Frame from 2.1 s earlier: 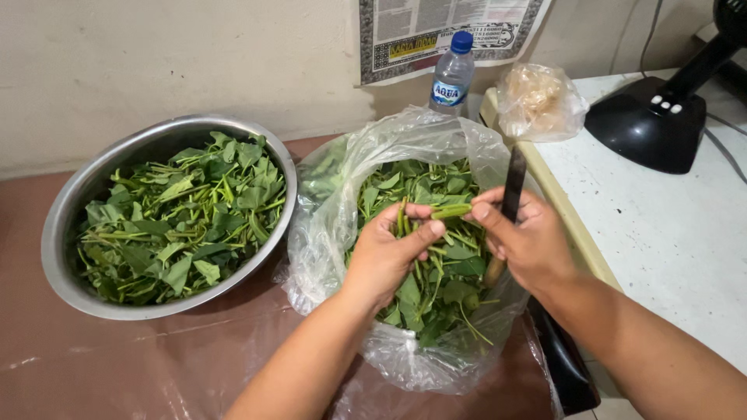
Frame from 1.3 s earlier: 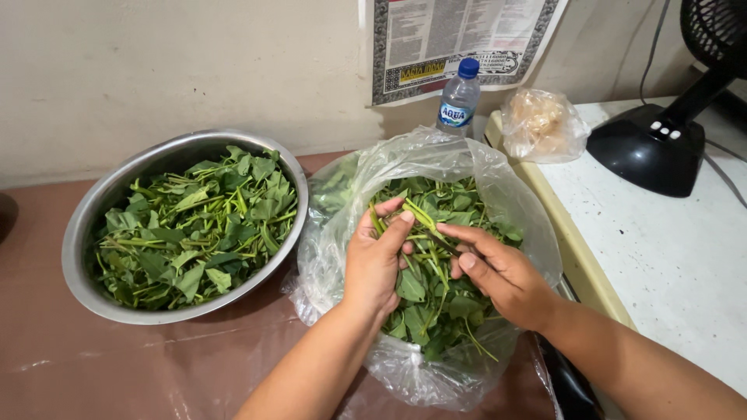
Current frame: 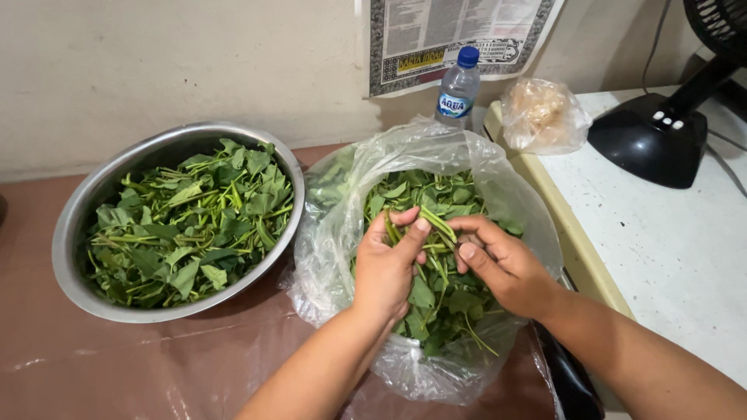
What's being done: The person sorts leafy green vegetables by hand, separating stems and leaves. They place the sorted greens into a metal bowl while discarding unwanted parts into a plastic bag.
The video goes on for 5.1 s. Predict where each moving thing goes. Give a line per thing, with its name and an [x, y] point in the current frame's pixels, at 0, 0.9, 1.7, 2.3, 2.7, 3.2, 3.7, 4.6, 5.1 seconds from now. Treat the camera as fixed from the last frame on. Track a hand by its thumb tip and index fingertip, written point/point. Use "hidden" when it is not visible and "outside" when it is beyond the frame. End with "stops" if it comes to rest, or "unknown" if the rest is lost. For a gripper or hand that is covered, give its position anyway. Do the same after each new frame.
small dark-bladed knife: [460, 243] [470, 236] [481, 240] [501, 228] [496, 231] [494, 235] [493, 233] [491, 228] [491, 227]
handful of leafy green stems: [418, 229] [421, 235] [422, 241] [423, 229] [418, 251] [435, 259] [415, 264] hidden hidden
left hand: [424, 223]/[419, 216] [436, 233]/[430, 221] [408, 218]/[428, 215] [433, 223]/[425, 204] [429, 230]/[426, 236] [452, 270]/[455, 237] [432, 280]/[426, 271] [419, 323]/[420, 318] [417, 330]/[418, 318]
right hand: [464, 248]/[446, 229] [469, 240]/[449, 217] [454, 257]/[456, 235] [476, 230]/[475, 224] [479, 240]/[464, 239] [477, 247]/[475, 211] [467, 246]/[466, 221] [468, 240]/[466, 228] [467, 238]/[466, 230]

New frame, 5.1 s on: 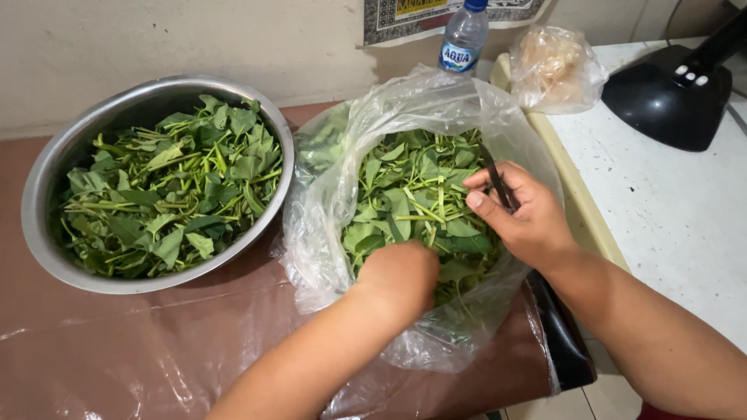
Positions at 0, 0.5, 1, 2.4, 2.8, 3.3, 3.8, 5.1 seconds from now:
small dark-bladed knife: [498, 187] [486, 193] [486, 189] [499, 187] [481, 205] [471, 209] stops
handful of leafy green stems: hidden [419, 191] [430, 198] [405, 183] [402, 185] [398, 182] [396, 183] [418, 199]
left hand: [416, 293]/[416, 282] [436, 195]/[420, 181] [455, 213]/[445, 191] [421, 179]/[407, 145] [413, 178]/[406, 153] [400, 168]/[394, 148] [399, 168]/[391, 154] [425, 184]/[421, 172]
right hand: [472, 199]/[471, 189] [458, 215]/[459, 188] [463, 205]/[465, 198] [468, 202]/[468, 196] [493, 195]/[454, 180] [476, 217]/[443, 189] stops

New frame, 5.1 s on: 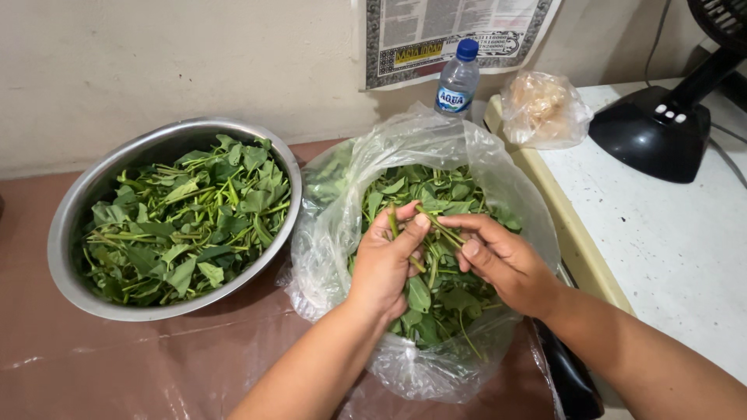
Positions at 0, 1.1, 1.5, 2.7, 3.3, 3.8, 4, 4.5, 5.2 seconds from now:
small dark-bladed knife: [462, 238] [464, 240] [468, 236] [479, 239] [525, 211] [516, 217] [488, 230] [499, 219] [507, 212]
handful of leafy green stems: [417, 233] [424, 237] [429, 244] [430, 248] [422, 242] [420, 238] [418, 233] [415, 228] [398, 223]
left hand: [422, 219]/[419, 208] [435, 232]/[430, 218] [445, 242]/[442, 226] [415, 215]/[440, 211] [416, 218]/[426, 204] [412, 216]/[408, 205] [413, 213]/[405, 209] [400, 208]/[407, 195] [384, 199]/[392, 187]
right hand: [468, 245]/[443, 222] [462, 247]/[446, 221] [466, 242]/[453, 221] [451, 257]/[445, 248] [495, 213]/[488, 207] [477, 221]/[480, 210] [456, 260]/[455, 227] [460, 240]/[468, 222] [473, 228]/[481, 225]

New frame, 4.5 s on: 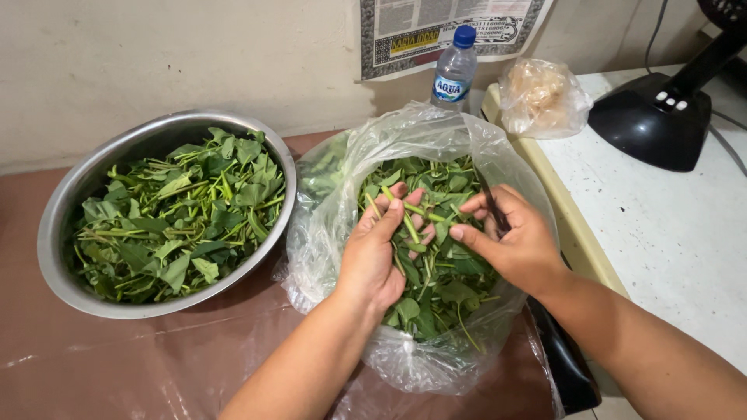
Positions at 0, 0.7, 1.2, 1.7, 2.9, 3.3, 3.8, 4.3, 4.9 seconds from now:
small dark-bladed knife: [496, 212] [504, 205] [511, 210] [475, 231] [460, 231] [461, 230] [460, 229] [463, 226] [467, 221]
handful of leafy green stems: [411, 222] [394, 217] [420, 225] [405, 211] [399, 208] [402, 212] [412, 218] [426, 225] [426, 227]
left hand: [395, 201]/[403, 189] [380, 192]/[388, 181] [429, 213]/[428, 215] [406, 203]/[390, 185] [397, 199]/[381, 184] [407, 208]/[392, 189] [417, 212]/[409, 195] [432, 220]/[425, 211] [438, 227]/[427, 208]
right hand: [456, 233]/[464, 215] [470, 221]/[477, 218] [482, 216]/[475, 204] [488, 225]/[453, 206] [465, 241]/[439, 215] [465, 241]/[441, 217] [464, 239]/[440, 210] [461, 236]/[441, 210] [466, 227]/[449, 202]

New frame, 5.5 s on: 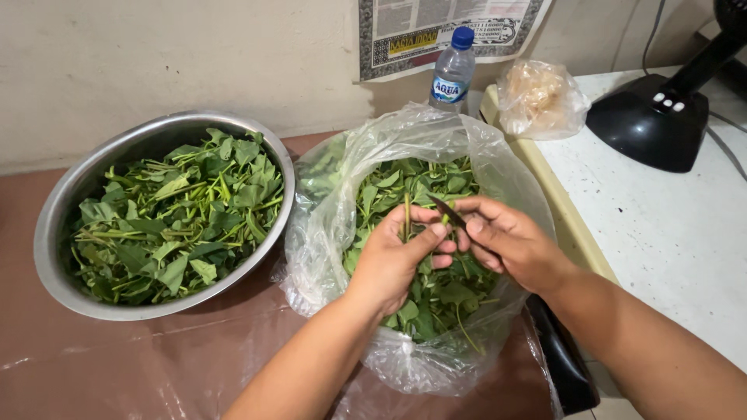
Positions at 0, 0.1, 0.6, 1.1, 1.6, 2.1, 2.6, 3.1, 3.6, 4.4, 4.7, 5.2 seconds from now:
small dark-bladed knife: [460, 223] [469, 221] [462, 230] [445, 243] [446, 243] [450, 243] [458, 235] [464, 232] [470, 231] [451, 242] [473, 217] [476, 211]
handful of leafy green stems: [425, 229] [428, 233] [414, 216] [398, 209] [399, 209] [411, 213] [420, 220] [426, 225] [437, 229] [424, 229] [420, 211] [402, 208]
left hand: [440, 227]/[437, 218] [433, 225]/[436, 222] [415, 212]/[403, 187] [398, 204]/[382, 191] [398, 203]/[381, 193] [405, 207]/[399, 202] [416, 214]/[413, 211] [427, 222]/[423, 219] [440, 230]/[435, 224] [434, 240]/[425, 231] [442, 229]/[424, 197] [411, 205]/[402, 194]
right hand: [473, 223]/[449, 210] [480, 218]/[455, 206] [469, 233]/[445, 208] [458, 250]/[436, 220] [458, 246]/[439, 219] [461, 242]/[442, 216] [462, 239]/[440, 209] [460, 245]/[440, 215] [457, 235]/[447, 215] [466, 247]/[442, 213] [487, 219]/[463, 199] [488, 215]/[468, 191]

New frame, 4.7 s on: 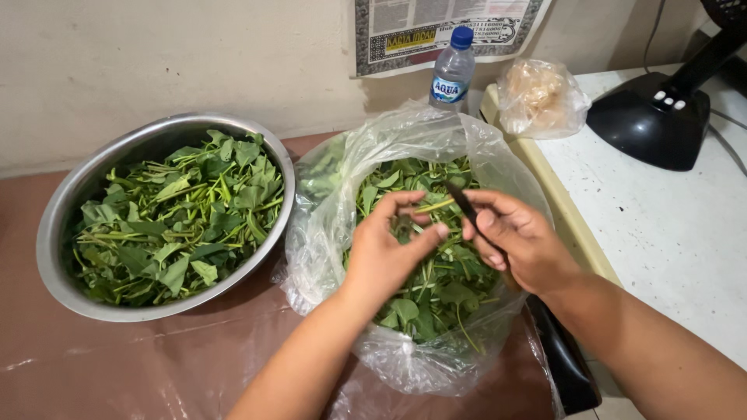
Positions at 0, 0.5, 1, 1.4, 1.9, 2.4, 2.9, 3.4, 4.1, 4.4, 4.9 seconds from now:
small dark-bladed knife: [473, 217] [476, 211] [460, 233] [456, 234] [456, 233] [456, 235] [455, 234] [458, 232] [452, 257] [454, 231] [462, 224]
handful of leafy green stems: [420, 211] [402, 208] [412, 209] [412, 209] [418, 213] [431, 216] [441, 222] [451, 230] [402, 239] [421, 221] [418, 214]
left hand: [441, 229]/[424, 197] [411, 205]/[402, 194] [404, 202]/[390, 190] [403, 203]/[389, 191] [411, 208]/[394, 193] [421, 215]/[413, 198] [433, 224]/[421, 217] [438, 231]/[428, 225] [346, 197]/[394, 179] [373, 195]/[400, 180] [410, 210]/[403, 181]
right hand: [487, 219]/[463, 199] [488, 215]/[468, 191] [467, 240]/[442, 214] [462, 245]/[438, 219] [461, 245]/[442, 225] [463, 243]/[441, 217] [461, 237]/[439, 216] [461, 236]/[445, 217] [438, 270]/[418, 233] [464, 236]/[442, 213] [474, 229]/[452, 209]

